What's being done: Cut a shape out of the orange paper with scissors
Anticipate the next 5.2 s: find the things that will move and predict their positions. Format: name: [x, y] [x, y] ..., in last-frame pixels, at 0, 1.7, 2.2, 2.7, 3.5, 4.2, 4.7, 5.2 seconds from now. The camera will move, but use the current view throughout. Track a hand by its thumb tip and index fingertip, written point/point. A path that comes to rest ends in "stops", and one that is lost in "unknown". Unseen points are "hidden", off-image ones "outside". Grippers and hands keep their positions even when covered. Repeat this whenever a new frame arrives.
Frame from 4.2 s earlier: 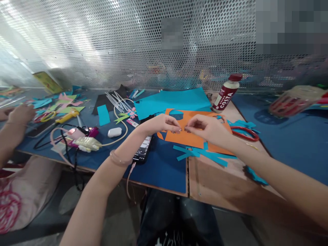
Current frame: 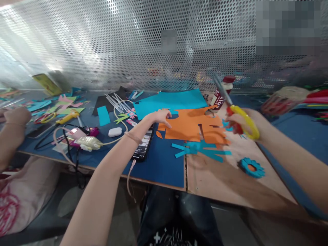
orange paper sheet: [193, 126] [192, 117] [166, 91] [154, 69] [169, 86] [170, 95] [169, 82] [167, 74]
red and yellow scissors: hidden hidden [199, 114] [189, 125] [196, 108] [199, 104] [202, 104] [197, 111]
left hand: [170, 127]/[171, 117] [172, 109]/[175, 105] [167, 95]/[162, 82] [169, 79]/[162, 63] [155, 74]/[147, 64] [163, 84]/[158, 73] [172, 85]/[167, 68] [164, 70]/[168, 61]

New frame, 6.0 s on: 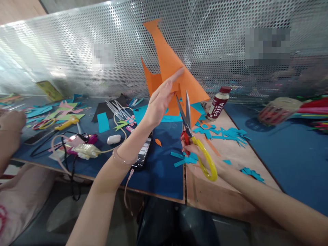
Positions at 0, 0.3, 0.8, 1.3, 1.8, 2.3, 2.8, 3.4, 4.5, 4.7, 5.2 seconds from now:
orange paper sheet: [172, 72] [176, 74] [179, 76] [180, 78] [180, 78] [180, 79] [181, 80] [181, 82] stops
left hand: [179, 90]/[190, 103] [173, 83]/[191, 75] [173, 85]/[193, 78] [173, 85]/[194, 79] [172, 85]/[192, 78] [176, 86]/[194, 82] [175, 85]/[195, 82] [174, 86]/[193, 83] [171, 87]/[192, 83] stops

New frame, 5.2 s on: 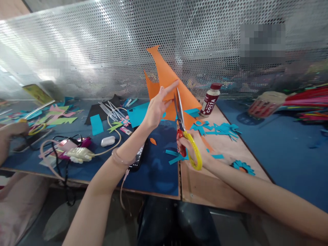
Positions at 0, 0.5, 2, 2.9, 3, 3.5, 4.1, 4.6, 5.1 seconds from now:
orange paper sheet: [169, 82] [180, 90] [183, 99] [189, 105] stops
red and yellow scissors: [182, 127] [188, 129] [187, 132] [187, 134] stops
left hand: [162, 86]/[180, 83] [169, 83]/[187, 80] [178, 93]/[185, 88] [181, 97]/[184, 89] stops
right hand: [178, 140]/[181, 143] [185, 142]/[187, 142] [183, 143]/[185, 146] [181, 147]/[182, 147] [181, 146]/[182, 147] [181, 146]/[182, 149] [180, 147]/[180, 149] [180, 146]/[183, 152] [182, 148]/[184, 154]

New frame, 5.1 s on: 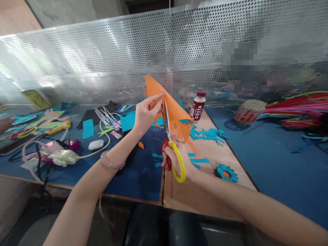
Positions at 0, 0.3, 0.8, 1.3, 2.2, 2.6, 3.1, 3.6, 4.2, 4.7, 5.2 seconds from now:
right hand: [164, 150]/[166, 155] [164, 150]/[166, 155] [163, 150]/[166, 154] [163, 151]/[165, 155] [159, 143]/[167, 149] [160, 143]/[165, 148] [162, 142]/[166, 148] [163, 140]/[167, 148] stops

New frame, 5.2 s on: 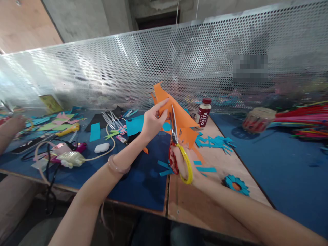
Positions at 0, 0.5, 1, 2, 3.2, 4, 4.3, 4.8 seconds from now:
orange paper sheet: [177, 117] [177, 118] [177, 119] [151, 106] [160, 115] [161, 115] [162, 116] [167, 117]
red and yellow scissors: [175, 139] [175, 139] [176, 139] [168, 142] [173, 138] [174, 137] stops
left hand: [168, 110]/[169, 99] [168, 111]/[169, 100] [168, 111]/[169, 100] [144, 94]/[144, 84] [158, 102]/[160, 93] [160, 104]/[162, 96] [162, 107]/[165, 96] [164, 110]/[167, 98]
right hand: [169, 147]/[174, 154] [169, 147]/[174, 154] [169, 145]/[174, 154] [160, 151]/[167, 157] [165, 146]/[171, 151] [166, 145]/[172, 150] [166, 145]/[171, 150] [168, 143]/[172, 148]

